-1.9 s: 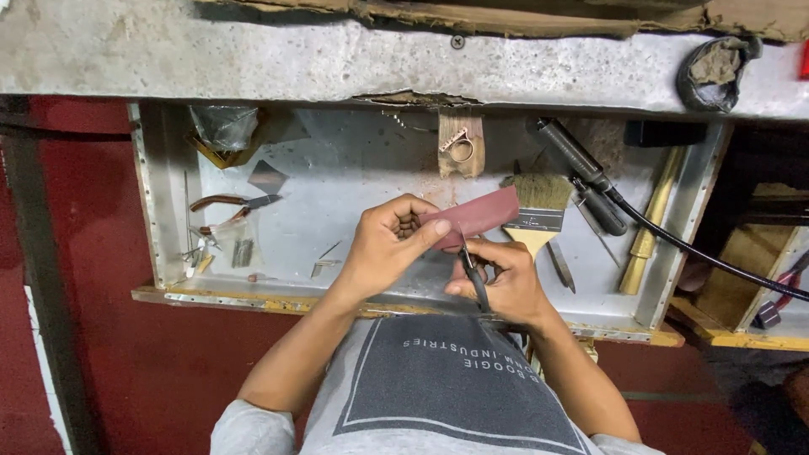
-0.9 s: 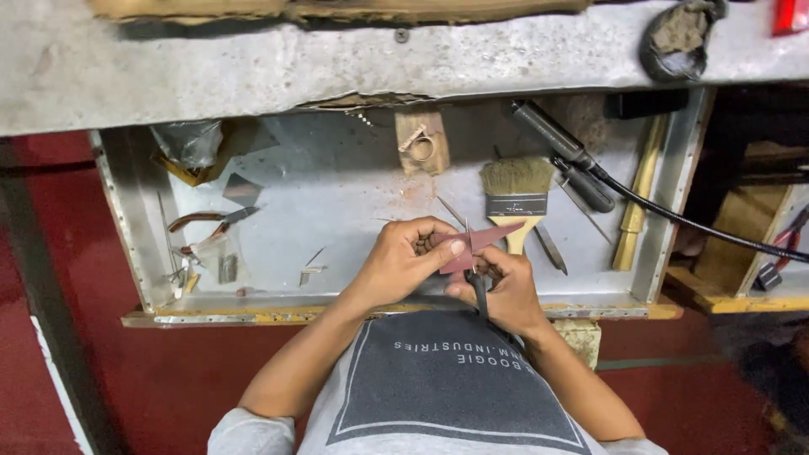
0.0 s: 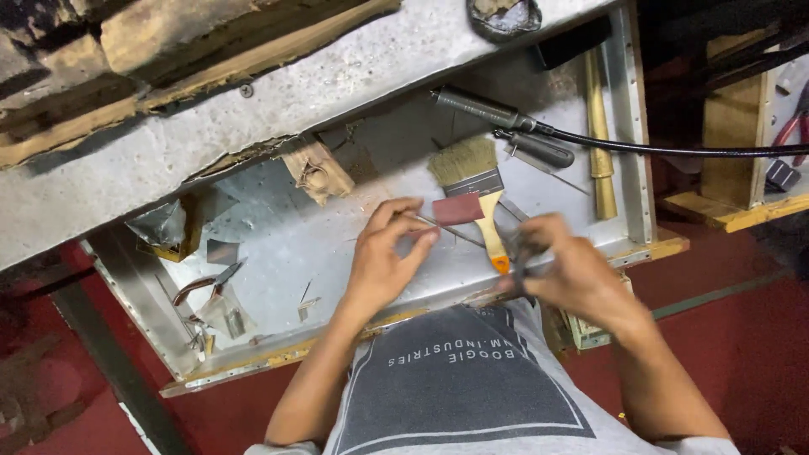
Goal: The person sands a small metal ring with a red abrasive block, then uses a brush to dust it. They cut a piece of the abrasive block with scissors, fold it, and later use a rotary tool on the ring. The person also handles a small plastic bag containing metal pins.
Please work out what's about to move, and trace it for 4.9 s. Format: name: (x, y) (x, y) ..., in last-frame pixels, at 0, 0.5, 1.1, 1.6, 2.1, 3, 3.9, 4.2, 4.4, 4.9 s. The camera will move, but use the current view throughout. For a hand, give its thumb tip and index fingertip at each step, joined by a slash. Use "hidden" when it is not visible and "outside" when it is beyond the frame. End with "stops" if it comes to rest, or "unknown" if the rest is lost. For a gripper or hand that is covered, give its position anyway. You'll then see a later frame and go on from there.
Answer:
black-handled scissors: (516, 263) (555, 205) stops
larger red sandpaper piece: (458, 210) (466, 217) (242, 300) (237, 299) stops
small red sandpaper piece with white backing: hidden hidden hidden (260, 283) (294, 262) (331, 257) (357, 257) (373, 237) (378, 225) (375, 246)
thin metal needle file: (455, 233) (455, 233) (455, 233) (443, 233) (412, 236) (373, 244) (321, 281) (337, 243) (347, 219) (342, 239)
left hand: (433, 235)/(429, 230) (466, 235)/(463, 230) (245, 306)/(237, 305) (256, 281)/(247, 262) (268, 269)/(281, 235) (333, 263)/(334, 246) (362, 267)/(359, 263) (313, 230)/(331, 251) (345, 241)/(352, 222) (367, 253)/(370, 236)
right hand: (505, 296)/(517, 235) (574, 174)/(580, 167) (574, 96)/(593, 100) (479, 259)/(491, 259) (477, 243)/(482, 239) (511, 211)/(506, 199) (405, 233)/(392, 218) (390, 226)/(393, 236) (404, 218)/(404, 226) (389, 224)/(383, 223)

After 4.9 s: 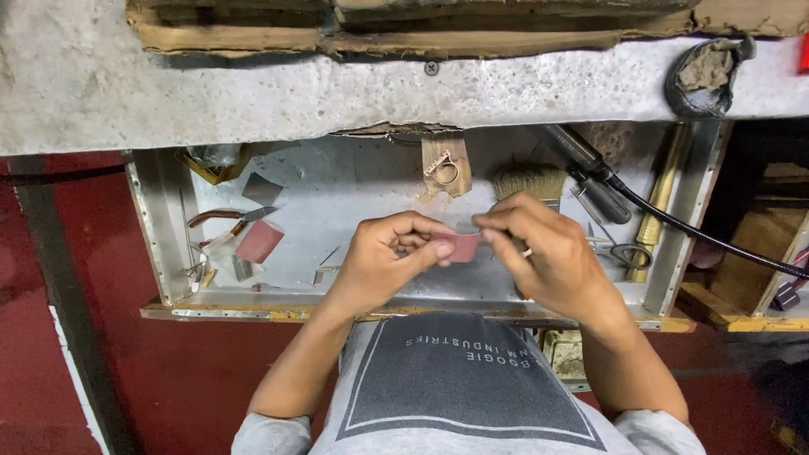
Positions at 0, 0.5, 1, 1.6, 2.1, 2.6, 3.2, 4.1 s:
thin metal needle file: (526, 253) (591, 250) (594, 255) (592, 252) (586, 245) hidden hidden hidden
left hand: (447, 250)/(452, 234) (456, 247)/(457, 236) (456, 252)/(457, 243) (457, 259)/(458, 249) (459, 262)/(459, 260) (455, 256)/(456, 253) (457, 262)/(457, 262) (452, 257)/(454, 258)
right hand: (484, 231)/(476, 228) (476, 246)/(468, 239) (474, 253)/(467, 248) (473, 256)/(467, 255) (470, 256)/(465, 256) (480, 259)/(471, 266) (477, 265)/(473, 265) (462, 256)/(478, 261)

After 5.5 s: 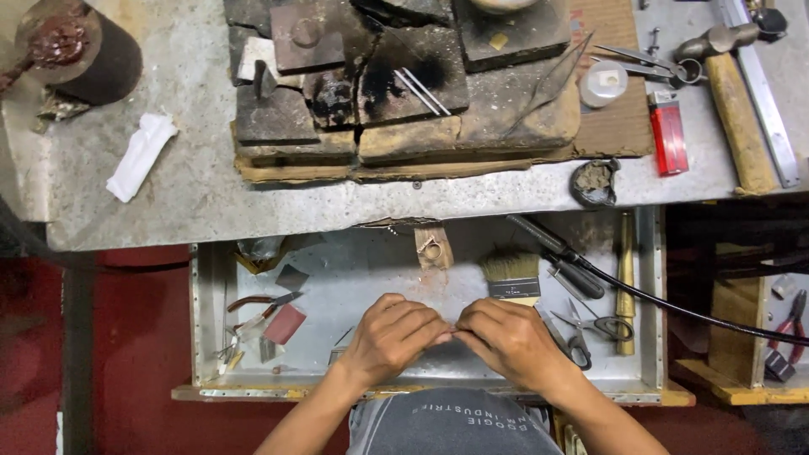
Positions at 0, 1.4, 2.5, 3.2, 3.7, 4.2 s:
small red sandpaper piece with white backing: (453, 330) (412, 309) (442, 310) stops
left hand: (453, 333)/(444, 325) (422, 317)/(421, 303) (443, 316)/(439, 307) (441, 316)/(440, 314) stops
right hand: (453, 334)/(465, 329) (490, 352)/(491, 327) (445, 316)/(443, 293) (462, 316)/(459, 318) (467, 319)/(471, 322) (468, 320)/(466, 319)

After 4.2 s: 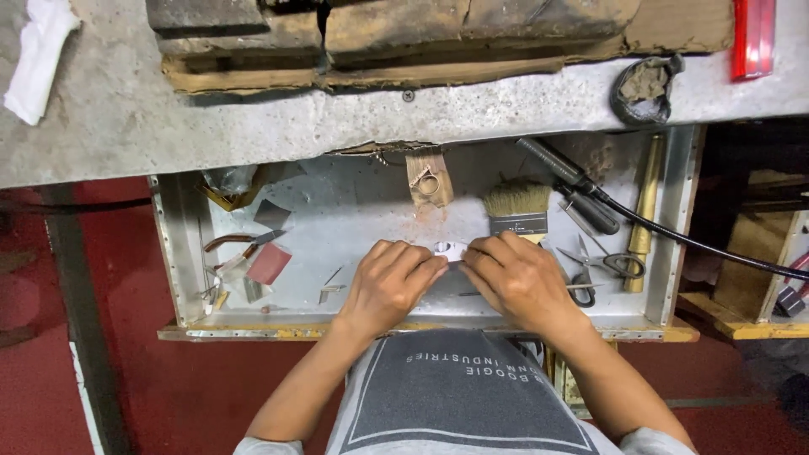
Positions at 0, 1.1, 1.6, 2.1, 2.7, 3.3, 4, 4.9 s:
small red sandpaper piece with white backing: (450, 252) (451, 254) (453, 270) (445, 276) (437, 272) (442, 262) (444, 263) (450, 265)
left hand: (445, 264)/(441, 262) (445, 271)/(444, 271) (441, 270)/(445, 265) (436, 274)/(431, 270) (430, 274)/(426, 270) (425, 262)/(418, 277) (432, 262)/(427, 275) (442, 274)/(440, 273)
right hand: (471, 263)/(468, 262) (469, 269)/(467, 275) (450, 285)/(459, 274) (444, 293)/(447, 274) (443, 284)/(439, 274) (453, 269)/(459, 268) (461, 269)/(465, 271) (468, 266)/(475, 276)

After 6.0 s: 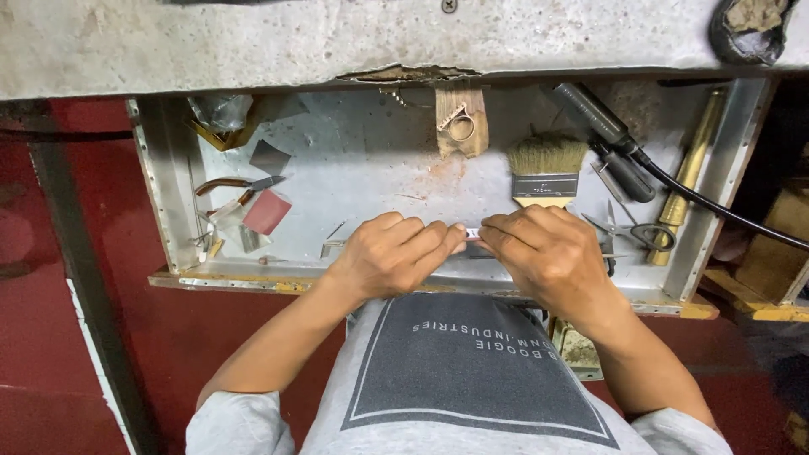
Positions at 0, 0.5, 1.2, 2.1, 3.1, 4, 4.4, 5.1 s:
small red sandpaper piece with white backing: (471, 234) (462, 239) (468, 240) (470, 245) (459, 250) (457, 242) (460, 243) (451, 243)
right hand: (489, 235)/(489, 240) (491, 242)/(489, 245) (481, 239)/(480, 245) (490, 242)/(484, 243) (469, 252)/(466, 257) (467, 242)/(467, 237) (469, 250)/(469, 245) (461, 244)/(457, 242)

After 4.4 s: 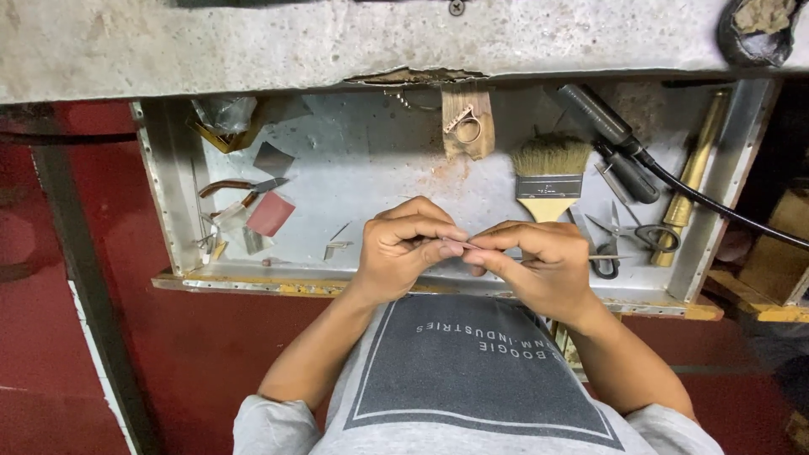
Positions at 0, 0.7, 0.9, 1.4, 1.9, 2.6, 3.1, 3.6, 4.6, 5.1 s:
small red sandpaper piece with white backing: (463, 245) (453, 246) (429, 196) (422, 198) (428, 219) (240, 275) (123, 309) (123, 300) (246, 262) (332, 235)
small white-tipped rotary bit: hidden hidden hidden hidden hidden hidden hidden hidden (239, 240) (371, 225)
left hand: (466, 245)/(466, 235) (465, 253)/(468, 236) (418, 186)/(428, 198) (414, 187)/(410, 210) (413, 226)/(414, 215) (135, 302)/(136, 296) (122, 317)/(126, 310) (118, 312)/(122, 304) (194, 275)/(204, 265) (329, 239)/(340, 231)
right hand: (471, 253)/(472, 248) (464, 247)/(460, 245) (474, 260)/(470, 209) (439, 217)/(450, 184) (436, 217)/(439, 218) (190, 269)/(196, 266) (173, 276)/(193, 266) (181, 275)/(183, 270) (238, 245)/(245, 226) (376, 222)/(375, 217)

